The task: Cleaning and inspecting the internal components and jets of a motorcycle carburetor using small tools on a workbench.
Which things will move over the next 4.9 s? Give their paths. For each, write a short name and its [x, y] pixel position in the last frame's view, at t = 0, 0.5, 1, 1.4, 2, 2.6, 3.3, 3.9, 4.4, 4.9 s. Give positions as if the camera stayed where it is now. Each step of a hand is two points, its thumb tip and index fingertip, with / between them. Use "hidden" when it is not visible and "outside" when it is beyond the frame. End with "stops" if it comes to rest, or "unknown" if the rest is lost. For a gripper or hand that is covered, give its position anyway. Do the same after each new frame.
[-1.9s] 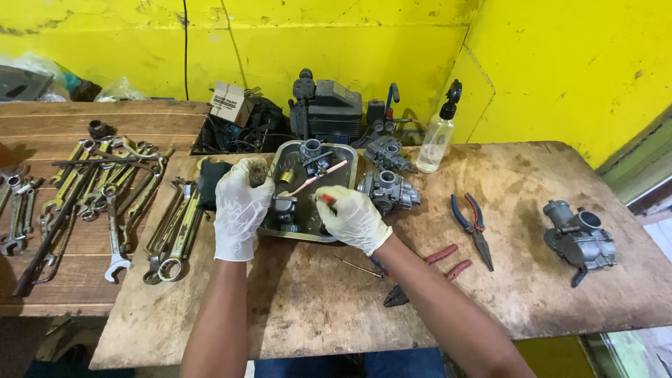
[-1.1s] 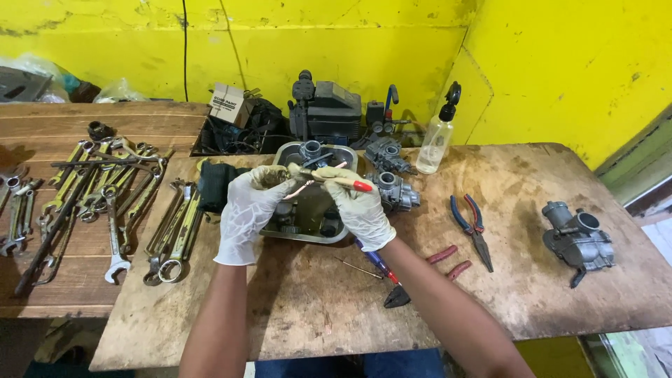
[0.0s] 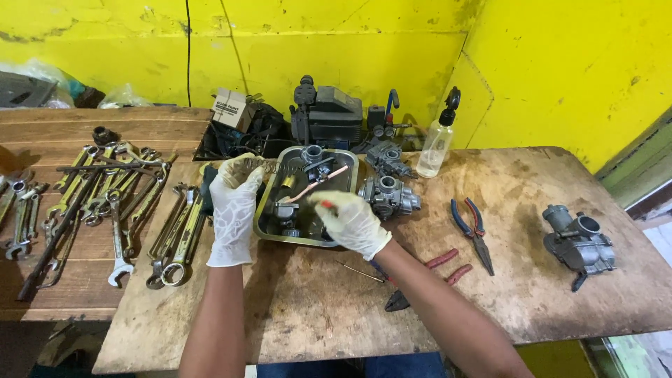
small paintbrush with red-tipped wooden handle: [322, 206] [338, 177] [343, 176] [331, 179] [342, 174] [343, 176] [331, 186] [340, 182] [335, 187] [321, 196]
metal coil spring: [256, 166] [277, 171] [279, 174] [296, 182] [288, 177] [283, 180] [265, 176] [263, 176] [280, 179] [265, 180]
left hand: [265, 165]/[253, 155] [286, 175]/[280, 161] [292, 180]/[286, 164] [306, 188]/[306, 174] [305, 187]/[301, 170] [298, 180]/[291, 166] [285, 169]/[276, 160] [280, 168]/[271, 156] [303, 183]/[293, 171] [278, 168]/[269, 163]
right hand: [317, 207]/[309, 202] [333, 178]/[331, 171] [337, 174]/[336, 169] [337, 190]/[338, 191] [330, 168]/[330, 179] [331, 175]/[334, 167] [321, 186]/[320, 179] [330, 180]/[330, 175] [321, 185]/[321, 174] [315, 196]/[312, 196]

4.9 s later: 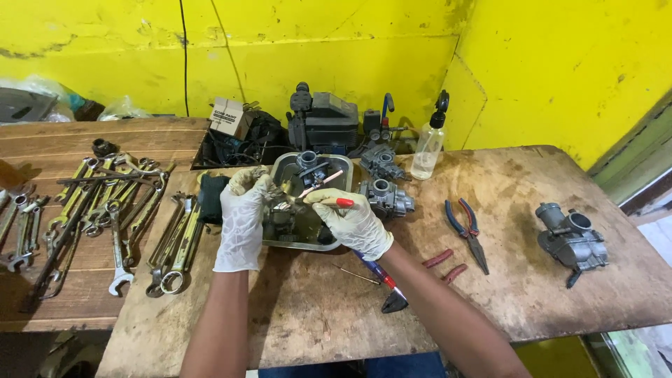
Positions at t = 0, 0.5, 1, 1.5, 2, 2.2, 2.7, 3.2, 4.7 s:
small paintbrush with red-tipped wooden handle: [315, 201] [320, 225] [334, 184] [317, 200] [302, 227] [303, 227] [317, 226] [322, 190] [308, 221]
metal coil spring: [260, 187] [256, 183] [276, 188] [286, 191] [276, 196] [266, 195] [259, 191] [283, 193] [273, 186]
left hand: [273, 174]/[264, 170] [267, 170]/[255, 169] [284, 175]/[273, 161] [294, 164]/[297, 167] [269, 178]/[270, 158] [255, 176]/[253, 155] [250, 174]/[248, 154] [287, 194]/[282, 155] [274, 200]/[267, 159]
right hand: [309, 201]/[306, 201] [312, 222]/[310, 217] [327, 183]/[331, 173] [305, 199]/[302, 196] [291, 232]/[288, 228] [291, 232]/[289, 229] [315, 224]/[308, 218] [315, 190]/[315, 179] [296, 220]/[294, 220]

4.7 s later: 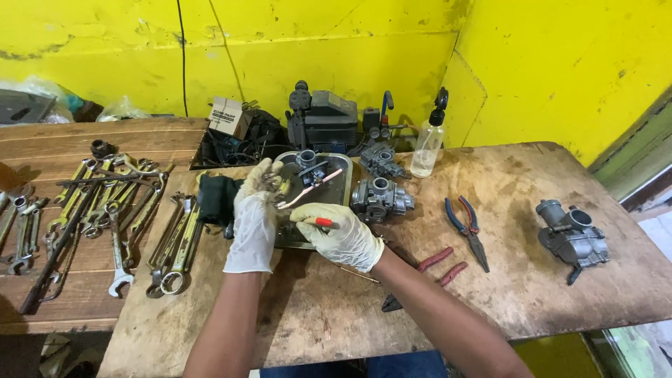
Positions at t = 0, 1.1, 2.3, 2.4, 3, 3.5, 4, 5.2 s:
small paintbrush with red-tipped wooden handle: [308, 219] [318, 194] [314, 195] [312, 201] [324, 188] [326, 184] [316, 199] [313, 194]
metal coil spring: [273, 185] [284, 186] [257, 191] [259, 191] [267, 194] [284, 200] [271, 193] [278, 200]
left hand: [274, 198]/[266, 157] [297, 181]/[283, 164] [251, 170]/[241, 157] [252, 170]/[243, 159] [262, 165]/[256, 153] [278, 179]/[277, 157] [265, 175]/[263, 159] [274, 164]/[275, 169]
right hand: [296, 218]/[294, 219] [306, 195]/[303, 188] [311, 198]/[308, 191] [309, 203]/[304, 195] [323, 188]/[320, 181] [321, 182]/[318, 175] [308, 201]/[308, 194] [306, 195]/[301, 188]

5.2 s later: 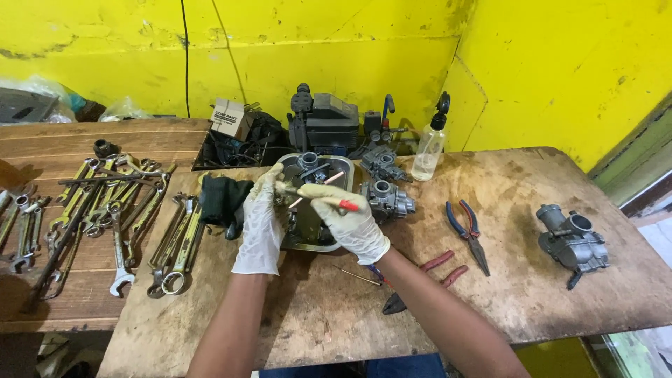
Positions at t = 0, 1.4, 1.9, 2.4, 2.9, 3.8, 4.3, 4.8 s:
small paintbrush with red-tipped wooden handle: [315, 196] [320, 196] [318, 211] [320, 225] [323, 192] [324, 209] [332, 195] [323, 206]
metal coil spring: [279, 202] [275, 199] [253, 200] [245, 197] [264, 195] [246, 198] [251, 200] [253, 201]
left hand: [276, 167]/[277, 171] [263, 175]/[276, 161] [239, 176]/[236, 160] [211, 173]/[214, 163] [248, 174]/[252, 163] [216, 176]/[213, 165] [220, 174]/[219, 166] [237, 175]/[240, 157]
right hand: [308, 197]/[303, 190] [308, 197]/[311, 188] [310, 212]/[307, 207] [316, 224]/[311, 218] [314, 191]/[315, 178] [317, 205]/[315, 202] [324, 194]/[323, 190] [313, 209]/[305, 202]

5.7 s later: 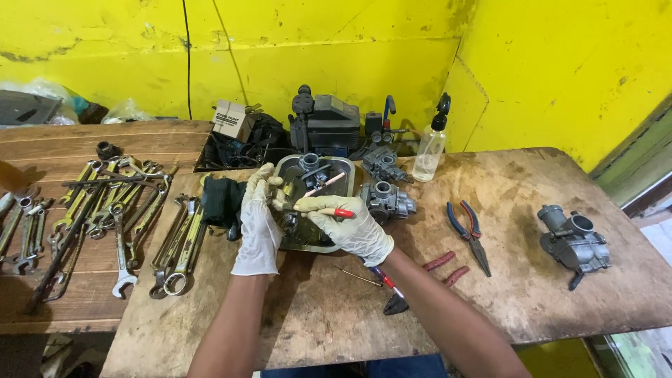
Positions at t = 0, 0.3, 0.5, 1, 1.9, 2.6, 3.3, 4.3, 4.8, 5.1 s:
small paintbrush with red-tipped wooden handle: [313, 210] [312, 220] [312, 222] [322, 207] [318, 199] [309, 216] [312, 218] [322, 206] [328, 194] [313, 209]
metal coil spring: [273, 208] [268, 208] [263, 209] [247, 206] [272, 206] [271, 213] [275, 212] stops
left hand: [264, 180]/[269, 168] [255, 177]/[260, 165] [247, 178]/[244, 165] [227, 183]/[223, 170] [248, 181]/[274, 165] [235, 179]/[271, 168] [236, 180]/[274, 169] [232, 177]/[271, 166] [234, 178]/[268, 169] [239, 177]/[273, 169]
right hand: [306, 213]/[299, 206] [303, 225]/[299, 222] [308, 227]/[303, 225] [317, 209]/[308, 204] [315, 199]/[313, 189] [301, 218]/[294, 214] [298, 222]/[295, 218] [316, 210]/[308, 201] [324, 194]/[317, 185] [309, 209]/[299, 201]

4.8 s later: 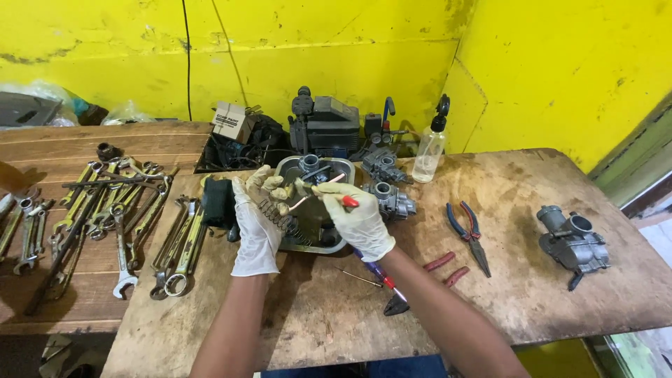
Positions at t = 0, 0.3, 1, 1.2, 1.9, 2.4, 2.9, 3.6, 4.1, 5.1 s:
small paintbrush with red-tipped wooden handle: [328, 195] [313, 210] [312, 221] [318, 221] [314, 232] [317, 241] [315, 237] [316, 238] [316, 238] hidden
metal coil spring: [273, 213] [276, 213] [263, 212] [255, 211] [252, 210] [254, 210] [265, 209] hidden hidden hidden
left hand: [234, 179]/[268, 170] [239, 178]/[273, 170] [222, 178]/[248, 169] [212, 181]/[235, 171] [213, 179]/[233, 172] [213, 180]/[234, 173] [215, 181]/[235, 176] [228, 177]/[255, 166] [226, 180]/[252, 171] [239, 183]/[304, 160]
right hand: [324, 195]/[318, 186] [309, 210]/[300, 202] [311, 222]/[305, 222] [316, 220]/[311, 220] [309, 244]/[311, 227] [319, 269]/[313, 230] [306, 263]/[298, 213] [325, 196]/[321, 193] [325, 207]/[313, 200] [294, 252]/[284, 200]

